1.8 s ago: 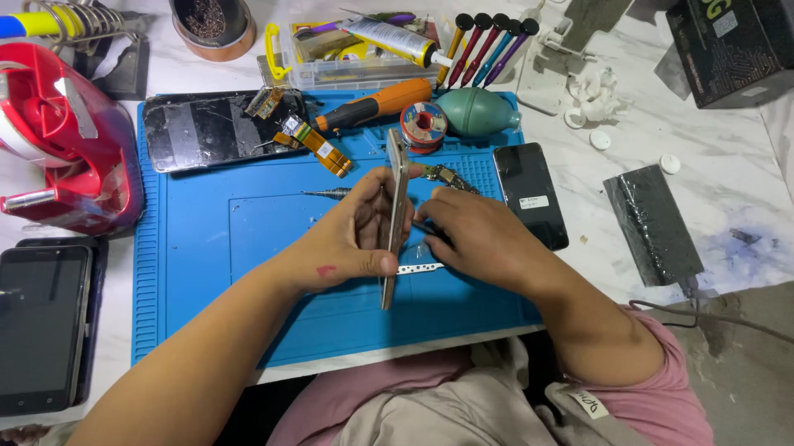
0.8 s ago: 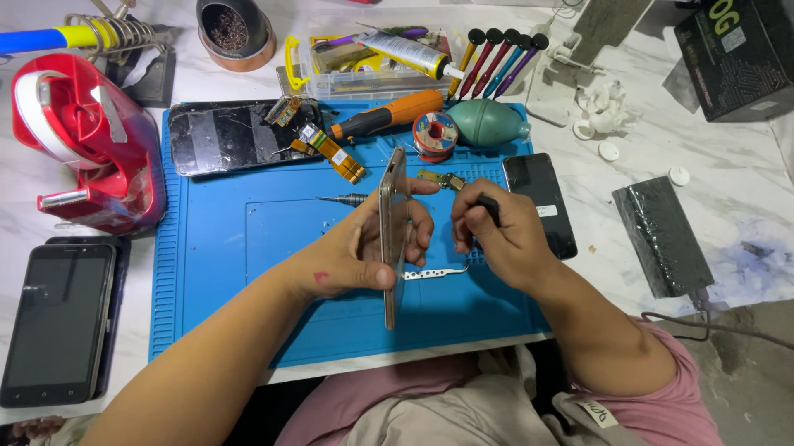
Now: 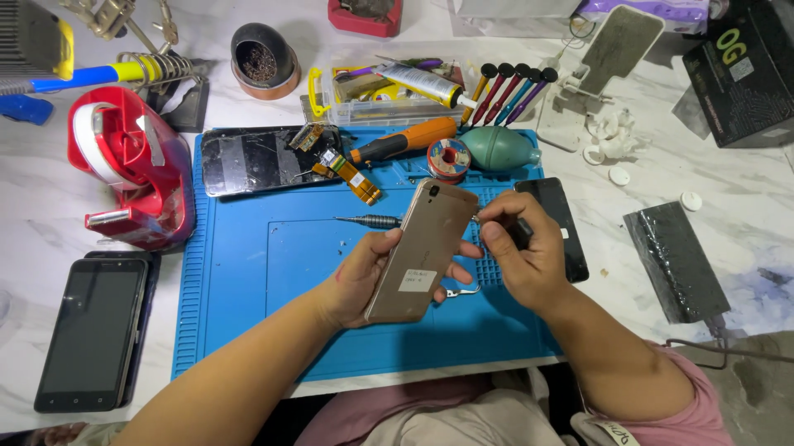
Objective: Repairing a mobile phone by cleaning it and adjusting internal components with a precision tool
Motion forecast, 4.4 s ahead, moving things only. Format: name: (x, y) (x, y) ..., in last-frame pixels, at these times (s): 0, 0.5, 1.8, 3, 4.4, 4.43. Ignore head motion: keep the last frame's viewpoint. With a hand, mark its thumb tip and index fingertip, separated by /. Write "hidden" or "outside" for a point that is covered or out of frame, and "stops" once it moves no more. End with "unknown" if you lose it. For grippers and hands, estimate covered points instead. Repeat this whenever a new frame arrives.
gold smartphone with white front: (421, 251) (352, 190) (409, 281) (405, 287) stops
small black brush: (515, 230) (454, 253) (475, 248) stops
white tissue: (613, 133) (613, 133) (619, 142) (512, 237) (451, 228) (450, 229)
left hand: (399, 225)/(467, 231) (306, 166)/(372, 133) (421, 239)/(425, 193) (434, 261)/(437, 209) (415, 224)/(441, 232) (420, 228)/(443, 230)
right hand: (491, 219)/(486, 216) (435, 262)/(447, 234) (595, 140)/(629, 132) (555, 184)/(546, 176) (457, 251)/(462, 225) (456, 250)/(461, 226)

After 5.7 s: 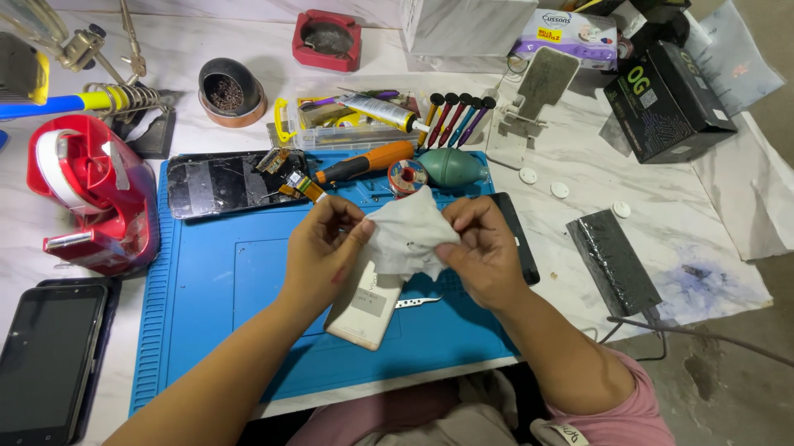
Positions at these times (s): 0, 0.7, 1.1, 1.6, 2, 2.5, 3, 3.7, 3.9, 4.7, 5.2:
white tissue: (409, 233) (406, 242) (406, 256) (389, 227) (382, 219) (378, 210) (379, 217) (383, 221) (380, 219) (367, 217) (390, 264)
small clear plastic bottle: hidden hidden hidden hidden (508, 103) (535, 84) (458, 184) (451, 185) (457, 188) (492, 121) hidden
left hand: (369, 221)/(360, 218) (381, 249)/(397, 248) (387, 259)/(372, 261) (392, 242)/(370, 228) (386, 237)/(357, 224) (370, 222)/(357, 210) (373, 226)/(366, 211) (376, 231)/(367, 212) (375, 230)/(365, 211) (358, 225)/(362, 208) (388, 265)/(390, 251)
right hand: (440, 243)/(464, 229) (414, 266)/(431, 240) (421, 272)/(422, 283) (428, 237)/(427, 235) (494, 131)/(517, 91) (509, 108)/(532, 86) (467, 175)/(456, 159) (468, 158)/(458, 161) (475, 162)/(465, 164) (471, 134)/(492, 97) (389, 278)/(393, 261)

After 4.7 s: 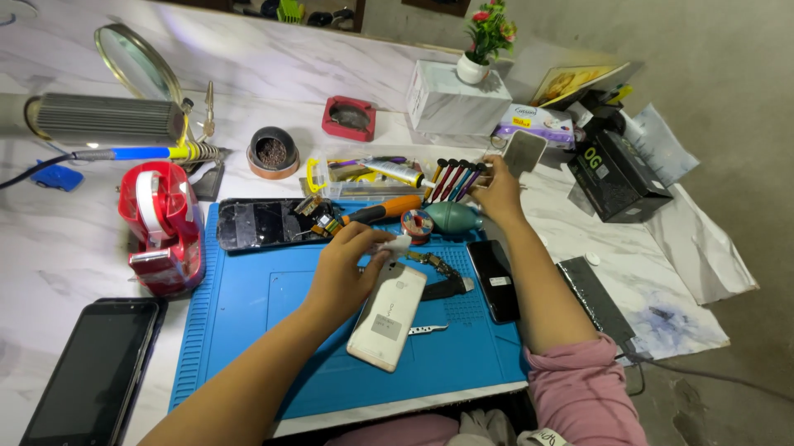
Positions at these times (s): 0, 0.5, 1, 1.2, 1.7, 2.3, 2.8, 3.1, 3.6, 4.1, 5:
gold smartphone with white front: (387, 316) (387, 316) (382, 324) (385, 319) (386, 319) (387, 318) (384, 310) (388, 305) (401, 285) (399, 291) (412, 304)
white tissue: (395, 245) (412, 284) (398, 280) (389, 314) (399, 319) (413, 279) (415, 277) (421, 275) (447, 259) (453, 265) (430, 287)
left hand: (387, 252)/(392, 238) (410, 286)/(413, 273) (383, 283)/(392, 272) (380, 283)/(389, 265) (381, 286)/(391, 271) (382, 283)/(391, 268) (379, 268)/(388, 245) (391, 271)/(389, 241) (401, 261)/(405, 252) (389, 262)/(406, 263) (411, 286)/(423, 280)
right hand: (468, 191)/(483, 163) (412, 297)/(417, 280) (406, 288)/(403, 292) (398, 322)/(395, 323) (405, 324)/(401, 320) (414, 287)/(410, 279) (414, 282)/(409, 272) (415, 281)/(413, 270) (440, 263)/(443, 250) (445, 265)/(449, 252) (424, 293)/(421, 284)

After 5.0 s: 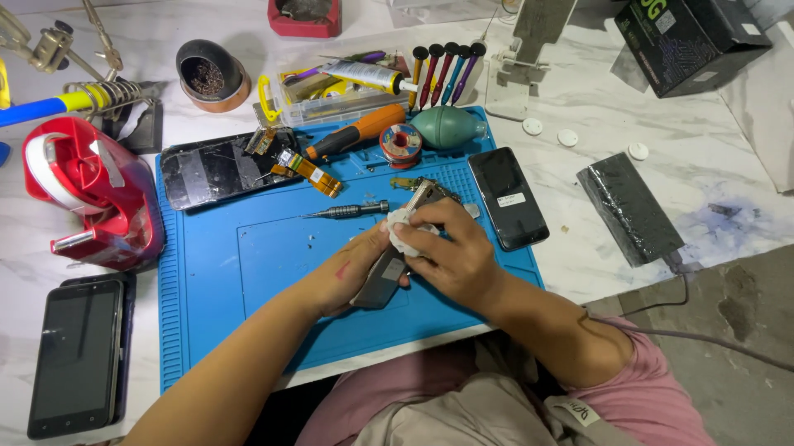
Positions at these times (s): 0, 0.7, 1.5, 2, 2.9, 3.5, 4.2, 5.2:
gold smartphone with white front: (395, 248) (395, 251) (400, 250) (391, 244) (336, 187) (316, 182) (300, 185) (377, 244)
white tissue: (407, 232) (399, 241) (424, 207) (417, 216) (318, 259) (303, 262) (316, 245) (394, 144)
left hand: (388, 230)/(409, 215) (384, 228)/(422, 231) (410, 254)/(426, 206) (393, 243)/(426, 218) (297, 184)/(349, 172) (275, 178)/(322, 150) (242, 173)/(320, 143) (397, 231)/(380, 174)
right hand: (402, 239)/(394, 231) (398, 252)/(389, 250) (437, 197)/(410, 208) (425, 212)/(398, 218) (324, 255)/(310, 263) (311, 261)/(296, 270) (312, 263)/(311, 260) (412, 143)/(391, 144)

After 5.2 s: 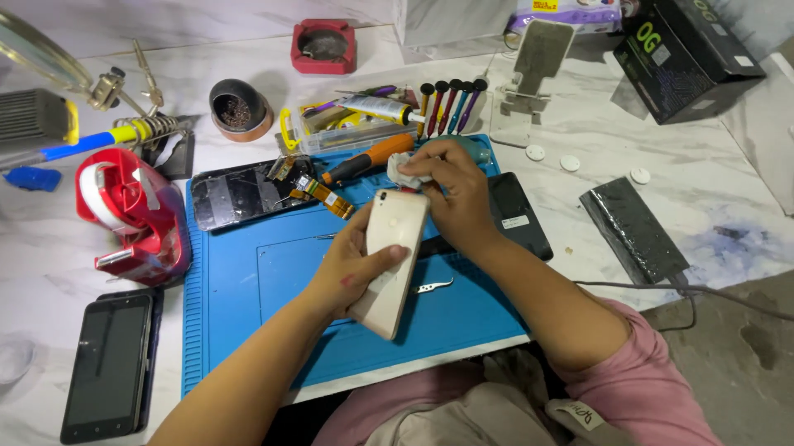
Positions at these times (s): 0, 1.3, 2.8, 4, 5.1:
gold smartphone with white front: (388, 261) (374, 228) (375, 237) (317, 197) (328, 206)
white tissue: (404, 170) (410, 171) (360, 225) (373, 258) (439, 218)
left hand: (407, 249)/(392, 196) (350, 212)/(377, 188) (318, 212)/(360, 181) (285, 183)/(298, 161) (292, 186)/(341, 177)
right hand: (421, 168)/(402, 169) (421, 181)/(408, 169) (367, 229)/(358, 232) (379, 254)/(365, 260) (428, 183)/(417, 175)

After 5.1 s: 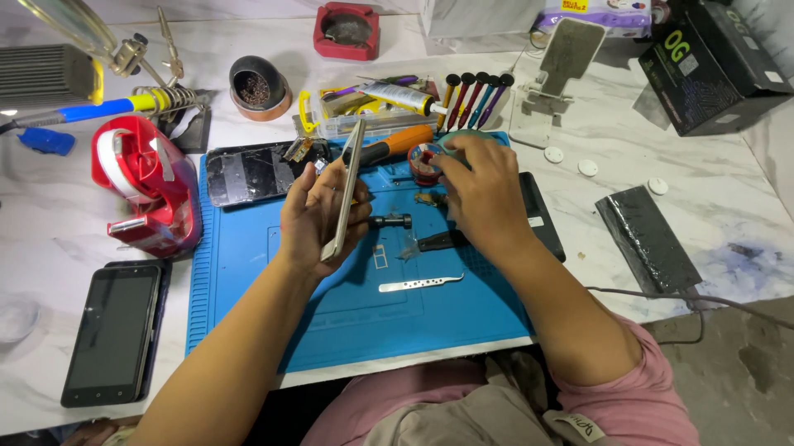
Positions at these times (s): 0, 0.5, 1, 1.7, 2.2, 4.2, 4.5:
gold smartphone with white front: (344, 190) (347, 190) (361, 205) (366, 208) (353, 195) (351, 189) (349, 186)
white tissue: (454, 211) (464, 207) (473, 204) stops
left hand: (310, 166)/(358, 162) (302, 164)/(350, 149) (347, 172)/(340, 145) (357, 187)/(351, 154) (326, 169)/(331, 150) (339, 177)/(309, 134) (335, 167)/(313, 129)
right hand: (446, 174)/(436, 165) (410, 195)/(403, 196) (442, 261)/(424, 242) (417, 241)/(418, 252) (406, 223)/(405, 224) unknown

